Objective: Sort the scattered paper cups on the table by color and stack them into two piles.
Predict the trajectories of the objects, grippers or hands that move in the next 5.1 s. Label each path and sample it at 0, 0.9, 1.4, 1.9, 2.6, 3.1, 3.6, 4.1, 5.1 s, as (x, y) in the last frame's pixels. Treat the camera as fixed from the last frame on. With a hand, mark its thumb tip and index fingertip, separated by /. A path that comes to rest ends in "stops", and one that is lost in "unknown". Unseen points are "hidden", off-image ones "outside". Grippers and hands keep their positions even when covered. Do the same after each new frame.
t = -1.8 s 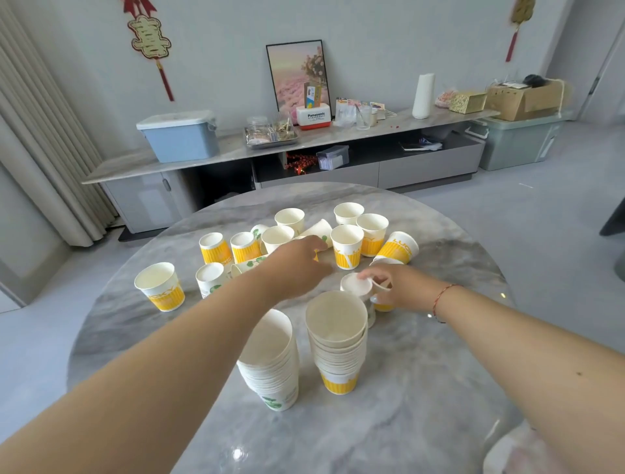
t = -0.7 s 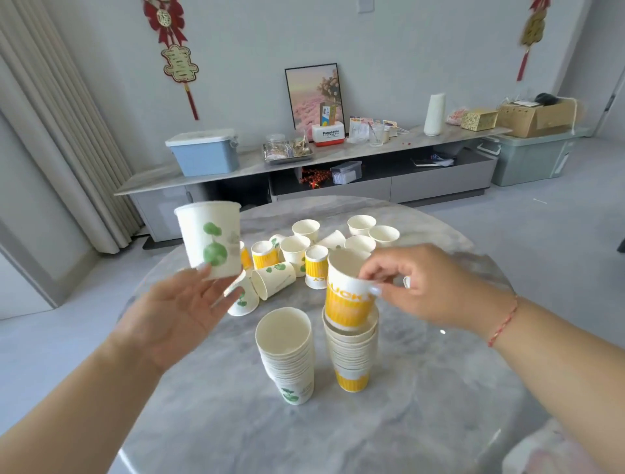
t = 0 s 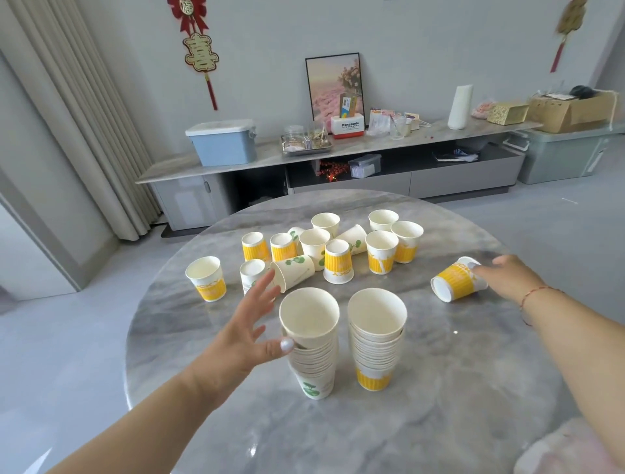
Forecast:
yellow and white paper cup: (458, 280) (393, 287) (393, 245) (376, 291) (377, 314) (377, 314) (377, 314) (377, 314) hidden
white paper cup with green leaves: (254, 277) (261, 287) (194, 239) (275, 265) (308, 325) (308, 325) (308, 325) hidden hidden
white paper cup with green leaves: (292, 273) (292, 273) (292, 273) (292, 273) (292, 273) (293, 267) (291, 225) (293, 261) (310, 324)
yellow and white paper cup: (338, 261) (338, 261) (338, 261) (338, 261) (338, 261) (332, 265) (346, 204) (362, 256) (377, 314)
left hand: (300, 351)/(282, 270) (268, 292)/(261, 259) (182, 236)/(203, 245) (295, 304)/(296, 260) (296, 293)/(281, 288) (300, 293)/(273, 263) (297, 240)/(283, 207) (318, 249)/(296, 204) (273, 269)/(262, 257)
right hand: (464, 266)/(490, 277) (407, 281)/(414, 287) (414, 234)/(414, 244) (395, 289)/(400, 291) (367, 268)/(367, 255) (327, 262)/(332, 240) (353, 205)/(362, 194) (353, 292)/(354, 246) (389, 250)/(385, 236)

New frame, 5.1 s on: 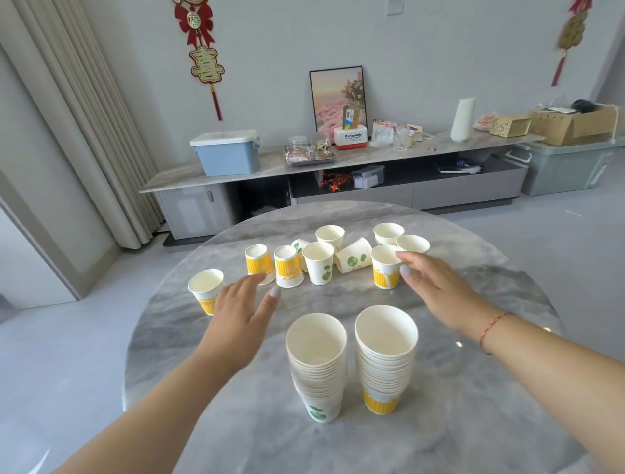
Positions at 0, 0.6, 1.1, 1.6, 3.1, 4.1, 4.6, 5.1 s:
yellow and white paper cup: (207, 290) (219, 282) (306, 298) (316, 333) hidden hidden hidden hidden
yellow and white paper cup: (387, 267) (392, 267) (389, 270) (386, 327) hidden hidden hidden hidden
white paper cup with green leaves: (318, 263) (318, 263) (318, 263) (318, 263) (308, 316) (319, 342) stops
yellow and white paper cup: (413, 247) (413, 247) (413, 247) (413, 247) (390, 297) (391, 329) stops
yellow and white paper cup: (260, 264) (260, 264) (260, 264) (260, 264) (260, 264) (260, 264) (259, 269) (257, 292)
yellow and white paper cup: (288, 266) (288, 266) (288, 266) (288, 266) (288, 266) (288, 266) (288, 266) (308, 294)
left hand: (280, 286)/(268, 272) (219, 295)/(215, 289) (299, 302)/(291, 309) (305, 314)/(315, 307) (304, 334)/(299, 322) (260, 266)/(255, 249) (267, 276)/(246, 259) (273, 287)/(243, 266)
right hand: (399, 267)/(394, 252) (393, 292)/(391, 269) (415, 264)/(419, 265) (406, 302)/(402, 296) (423, 309)/(420, 297) (331, 276)/(326, 261) (301, 278)/(305, 257) (296, 294)/(295, 259)

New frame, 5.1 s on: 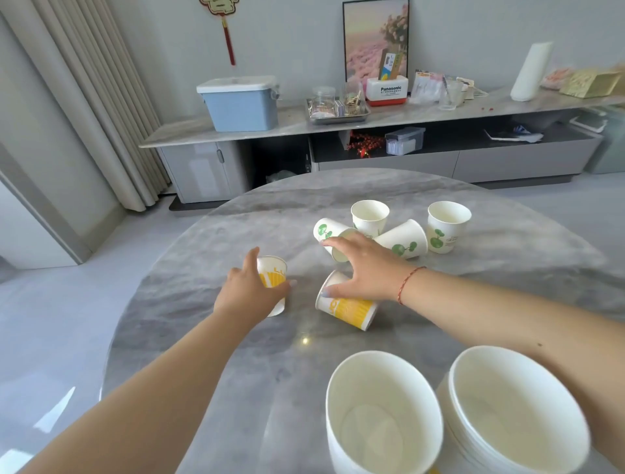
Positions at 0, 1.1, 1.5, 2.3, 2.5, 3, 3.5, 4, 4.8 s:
yellow and white paper cup: (272, 283) (381, 401) (381, 401) (381, 401) (381, 401) (381, 401) (381, 401) hidden hidden
yellow and white paper cup: (347, 302) (521, 401) (521, 401) (521, 401) (521, 401) (521, 401) (521, 401) hidden hidden
white paper cup with green leaves: (333, 237) (333, 237) (333, 237) (321, 247) (324, 246) (330, 250) (328, 262) (376, 397) (376, 397)
white paper cup with green leaves: (403, 240) (403, 240) (403, 240) (397, 242) (397, 249) (398, 260) (556, 216) (528, 370) (522, 393)
left hand: (294, 281)/(256, 249) outside/(376, 297) (312, 304)/(295, 256) (310, 254)/(298, 263) (307, 255)/(298, 266) (308, 246)/(303, 257) (280, 223)/(231, 284) (330, 323)/(289, 418) (362, 243)/(356, 213)
right hand: (326, 294)/(325, 245) outside/(551, 293) (536, 291)/(488, 261) (409, 241)/(422, 229) (412, 245)/(413, 244) (417, 252)/(421, 255) outside outside (459, 231)/(457, 220)

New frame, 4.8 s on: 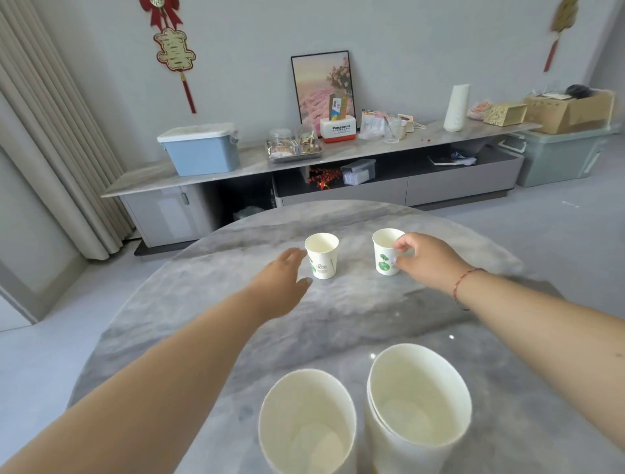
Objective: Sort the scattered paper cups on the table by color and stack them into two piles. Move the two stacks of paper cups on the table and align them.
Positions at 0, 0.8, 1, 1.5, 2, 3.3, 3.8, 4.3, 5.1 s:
stack of paper cups with green-print base: (308, 427) (308, 427) (308, 427) (308, 427) (308, 427) (147, 340) (102, 314) stops
stack of paper cups with yellow base: (415, 411) (415, 411) (415, 411) (415, 411) (415, 411) (353, 412) (336, 411) (200, 401) (120, 362)
white paper cup with green leaves: (322, 255) (310, 258) (299, 259) (285, 308) (309, 460) hidden hidden hidden hidden
white paper cup with green leaves: (389, 251) (384, 251) (382, 249) (406, 278) (414, 377) hidden hidden hidden hidden
left hand: (310, 276)/(305, 248) (306, 260)/(307, 261) (295, 255)/(292, 258) (273, 288)/(254, 301) outside/(291, 409) (195, 355)/(155, 337) (181, 347)/(120, 326) outside/(183, 397) (150, 404)/(127, 373)
right hand: (393, 257)/(392, 247) (399, 256)/(395, 252) (401, 248)/(399, 245) (456, 277)/(468, 281) (473, 453)/(458, 378) outside/(332, 376) outside/(310, 370) (176, 464)/(202, 386) (106, 392)/(125, 346)

